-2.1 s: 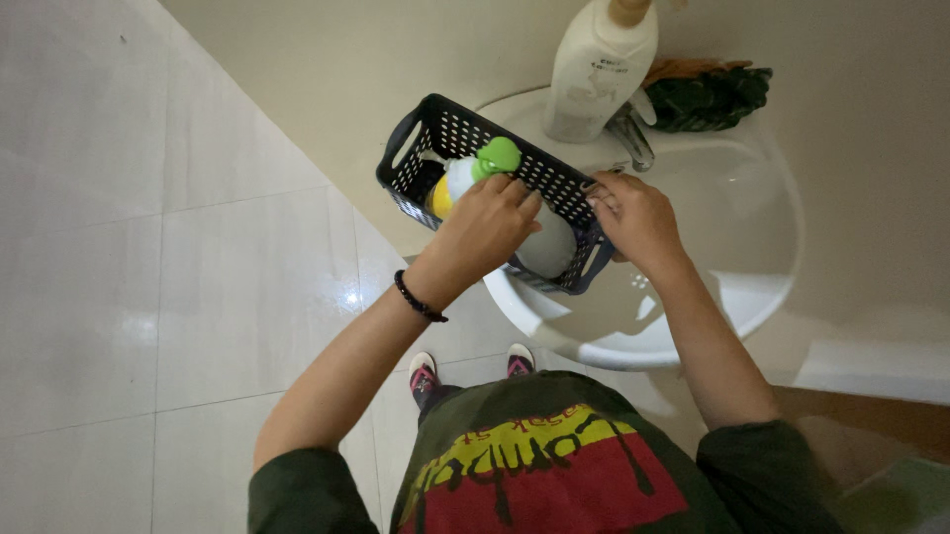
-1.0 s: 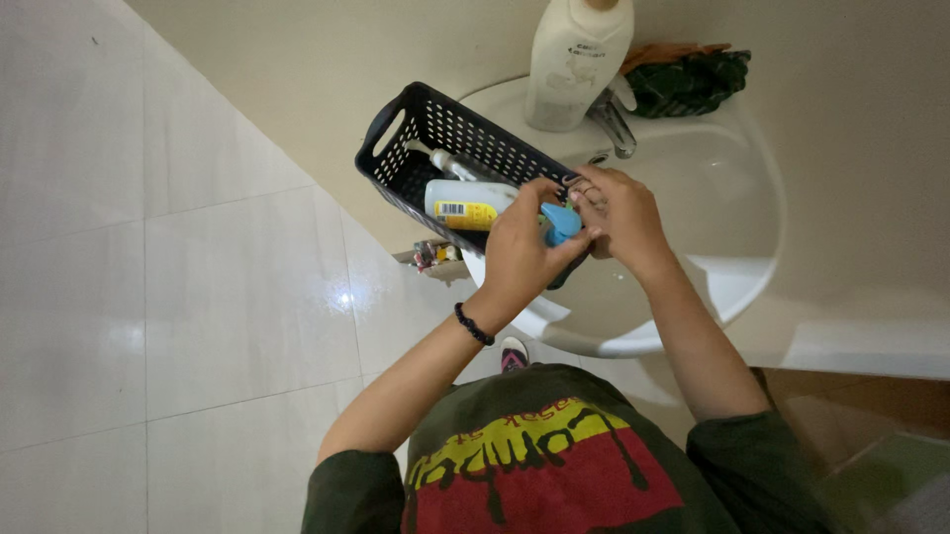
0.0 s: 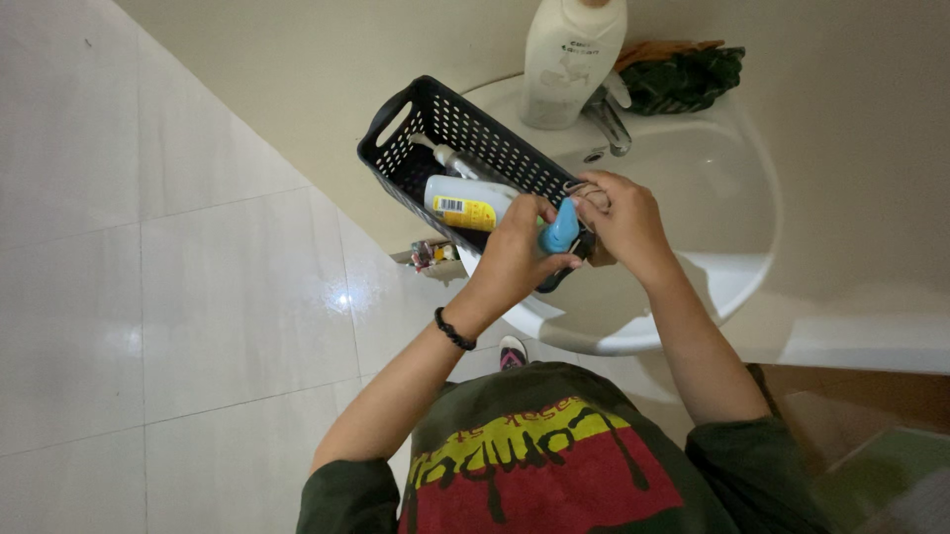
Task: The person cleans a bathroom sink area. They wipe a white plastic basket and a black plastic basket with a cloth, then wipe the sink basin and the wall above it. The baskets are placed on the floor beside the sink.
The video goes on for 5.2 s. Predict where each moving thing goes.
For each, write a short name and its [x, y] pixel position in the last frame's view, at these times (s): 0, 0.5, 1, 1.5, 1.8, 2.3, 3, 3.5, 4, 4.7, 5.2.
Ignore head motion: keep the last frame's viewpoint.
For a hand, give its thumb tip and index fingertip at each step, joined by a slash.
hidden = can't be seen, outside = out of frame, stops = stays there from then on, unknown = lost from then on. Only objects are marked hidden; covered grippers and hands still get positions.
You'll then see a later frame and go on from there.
black plastic basket: [473, 179] [474, 184] [473, 189] [475, 196] [480, 198] [486, 202] [492, 212] [485, 209] [482, 202] [480, 203] [471, 210]
white bottle with green pump: [471, 203] [471, 203] [471, 203] [471, 203] [497, 216] [534, 207] [522, 256] stops
white bottle with blue pump: [552, 239] [551, 248] [551, 252] [527, 301] stops
clear bottle with white pump: [471, 168] [471, 168] [471, 168] [471, 168] [471, 168] [471, 168] [471, 168] [468, 215] [457, 180] [467, 204] [467, 204]
brown cloth: [592, 209] [591, 210] [594, 213] [598, 219] [601, 221] [602, 227] [599, 239] [597, 231] [591, 224] [594, 231] [610, 260]
left hand: [576, 266]/[549, 214] [570, 272]/[551, 217] [570, 270]/[556, 226] [517, 222]/[539, 174] [495, 237]/[508, 190] [544, 242]/[528, 183] [475, 204]/[498, 185] [450, 185]/[445, 189] [495, 169]/[490, 150] [507, 218]/[469, 158] [446, 256]/[434, 190]
right hand: [576, 201]/[582, 175] [576, 202]/[581, 177] [575, 206]/[579, 181] [578, 211]/[582, 185] [582, 215]/[586, 190] [592, 221]/[587, 195] [584, 241]/[583, 185] [584, 234]/[594, 173] [587, 223]/[581, 180] [588, 225]/[574, 186] [591, 230]/[578, 208]

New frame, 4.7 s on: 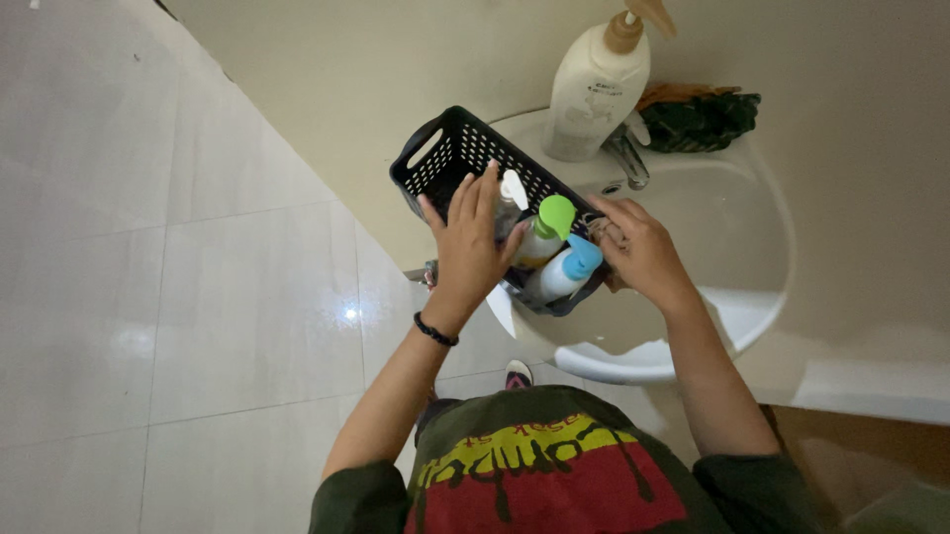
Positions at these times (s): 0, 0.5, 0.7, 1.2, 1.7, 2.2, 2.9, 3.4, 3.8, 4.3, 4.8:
black plastic basket: [497, 209] [489, 215] [494, 218] [508, 235] [515, 239] [524, 237] [519, 230] [511, 229] [509, 228] [509, 231] [512, 235]
brown cloth: [609, 242] [623, 270] [642, 245] [552, 212] [535, 168] [656, 281] [659, 248] [621, 264] [634, 249] [641, 255] [640, 184]
left hand: [524, 225]/[490, 164] [461, 260]/[454, 194] [455, 257]/[459, 190] [464, 266]/[488, 204] [472, 269]/[470, 201] [480, 265]/[477, 199] [471, 255]/[478, 191] [464, 257]/[474, 196] [464, 257]/[475, 194] [464, 258]/[475, 202] [466, 256]/[449, 199]
right hand: [603, 235]/[591, 196] [605, 240]/[593, 217] [638, 208]/[634, 189] [540, 211]/[549, 172] [521, 170]/[526, 174] [657, 234]/[645, 221] [677, 210]/[674, 213] [614, 263]/[617, 255] [665, 228]/[645, 215] [650, 221]/[631, 240] [638, 181]/[644, 173]

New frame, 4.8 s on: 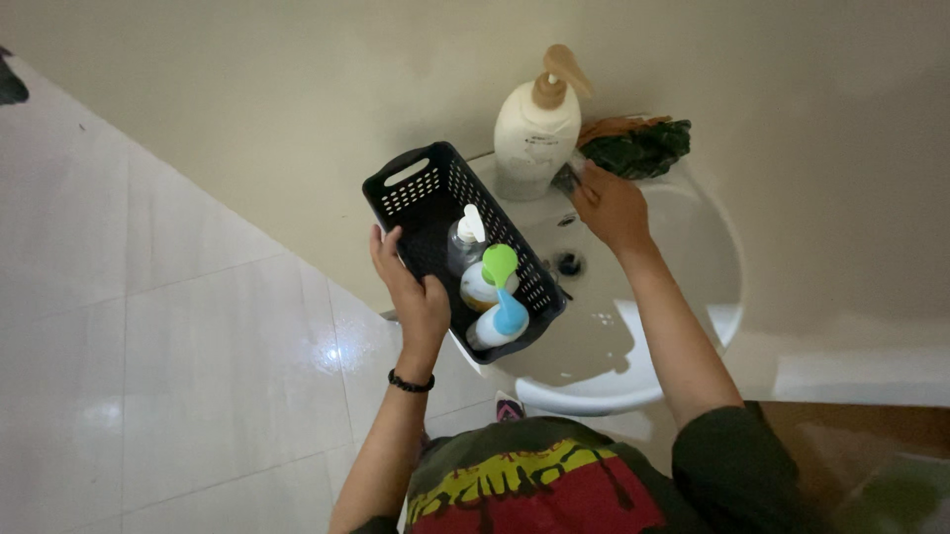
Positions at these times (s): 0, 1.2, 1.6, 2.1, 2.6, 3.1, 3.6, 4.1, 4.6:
black plastic basket: [463, 252] [462, 250] [478, 246] [489, 246] [496, 249] [495, 248] [492, 252] [482, 261] [488, 271]
brown cloth: [580, 187] [527, 235] [486, 159] [529, 197] [641, 177] [620, 115] [614, 123] [612, 162] [625, 125]
left hand: [423, 279]/[397, 226] [425, 280]/[379, 230] [437, 281]/[398, 229] [468, 271]/[427, 219] [452, 270]/[460, 217] [456, 265]/[462, 219] [451, 273]/[458, 223] [442, 275]/[448, 234] [454, 284]/[416, 237]
right hand: [578, 185]/[582, 176] [517, 251]/[514, 219] [485, 173]/[486, 158] [516, 215]/[514, 188] [650, 113]/[642, 126] [592, 41]/[594, 77] [598, 51]/[590, 80] [603, 90]/[591, 115] [571, 87]/[588, 54]

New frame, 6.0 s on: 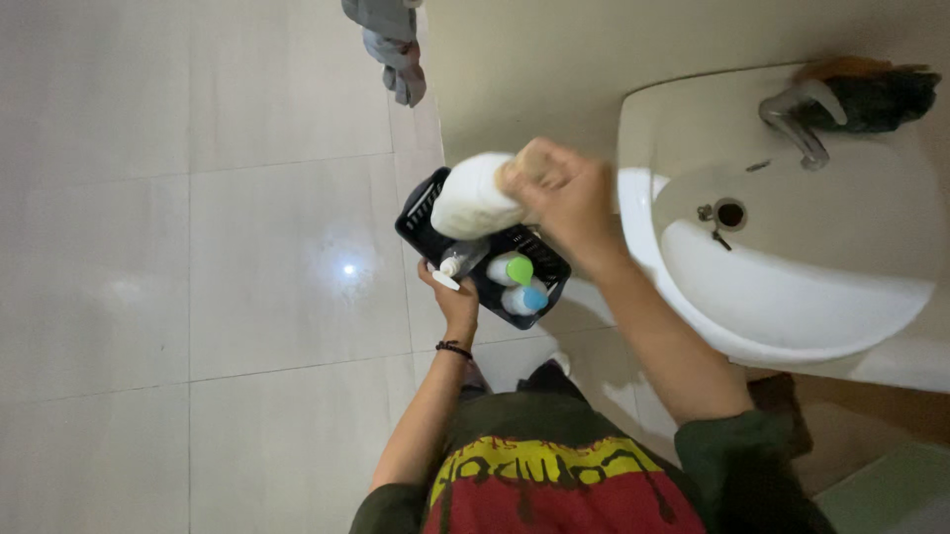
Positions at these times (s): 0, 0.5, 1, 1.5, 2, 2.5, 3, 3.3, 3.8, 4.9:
black plastic basket: [482, 249] [463, 219] [483, 205] [513, 245] [528, 255] stops
clear bottle with white pump: [462, 260] [462, 260] [462, 260] [462, 260] [462, 260] [510, 260] [506, 258] [503, 253] [501, 259] [514, 270]
large white bottle with tan pump: [481, 196] [456, 213] [484, 207] [505, 227] [514, 236] [514, 236] [512, 234] [510, 229] [521, 237] [507, 238]
brown cloth: [540, 178] [479, 204] [508, 189] [526, 211] [615, 304] [594, 336] [531, 218] [528, 219] [553, 245] [559, 261]
left hand: [462, 274]/[421, 256] [451, 264]/[428, 259] [484, 255]/[470, 252] [509, 267]/[499, 270] [478, 262]/[458, 247] [499, 262]/[496, 249] [504, 263]/[505, 254] [504, 265]/[507, 256] [504, 264]/[507, 256] [520, 276]/[523, 266]
right hand: [511, 181]/[531, 151] [465, 213]/[474, 193] [497, 197]/[503, 182] [512, 217]/[520, 208] [589, 287]/[598, 295] [568, 322]/[575, 327] [519, 224]/[525, 216] [517, 233]/[519, 225] [543, 252]/[544, 246] [555, 263]/[558, 243]

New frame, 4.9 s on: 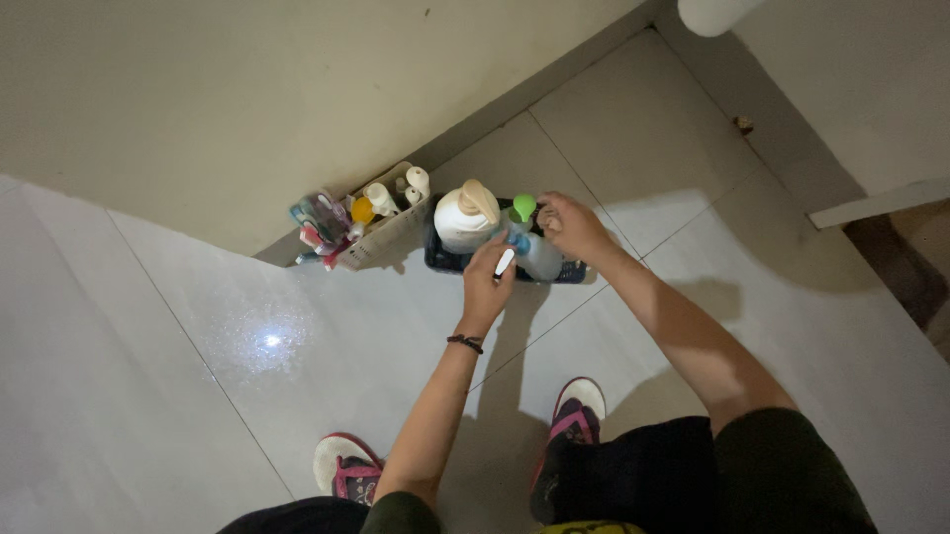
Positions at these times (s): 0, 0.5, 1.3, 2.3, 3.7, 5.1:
black plastic basket: [506, 242] [506, 242] [506, 242] [506, 242] [524, 162] [547, 169]
white bottle with blue pump: [540, 257] [549, 249] [571, 235] [552, 133] stops
clear bottle with white pump: [502, 260] [519, 254] [545, 246] [545, 255] [555, 161] [555, 161]
brown cloth: [552, 223] [572, 269] [602, 253] [616, 287] [558, 227] [544, 246]
left hand: [510, 262]/[510, 247] [530, 256]/[532, 249] [554, 239]/[544, 228] [541, 272]/[526, 244] [498, 244]/[506, 225] [458, 270]/[463, 252]
right hand: [548, 227]/[543, 200] [539, 259]/[533, 232] [582, 235]/[576, 212] [590, 269]/[594, 273] [549, 210]/[567, 181] [532, 238]/[533, 233]

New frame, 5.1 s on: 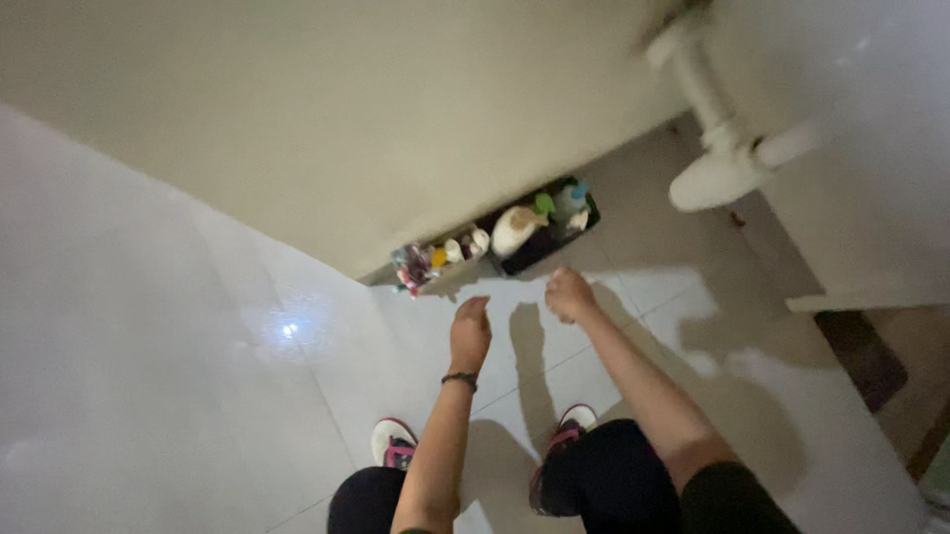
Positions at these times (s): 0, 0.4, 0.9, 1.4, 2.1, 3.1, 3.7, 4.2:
brown cloth: [558, 298] [556, 330] [600, 340] [656, 238] [584, 236] [486, 235] [542, 232] [561, 243]
left hand: [481, 312]/[487, 297] [465, 326]/[467, 313] [480, 298]/[481, 287] [553, 207]/[554, 192] [548, 181]/[554, 167] [450, 244]/[449, 230] [446, 225]/[448, 211] [454, 223]/[457, 209]
right hand: [548, 290]/[549, 285] [556, 334]/[554, 327] [591, 349]/[584, 331] [672, 202]/[659, 203] [584, 274]/[574, 245] [492, 250]/[473, 231] [544, 253]/[528, 226] [562, 250]/[555, 240]

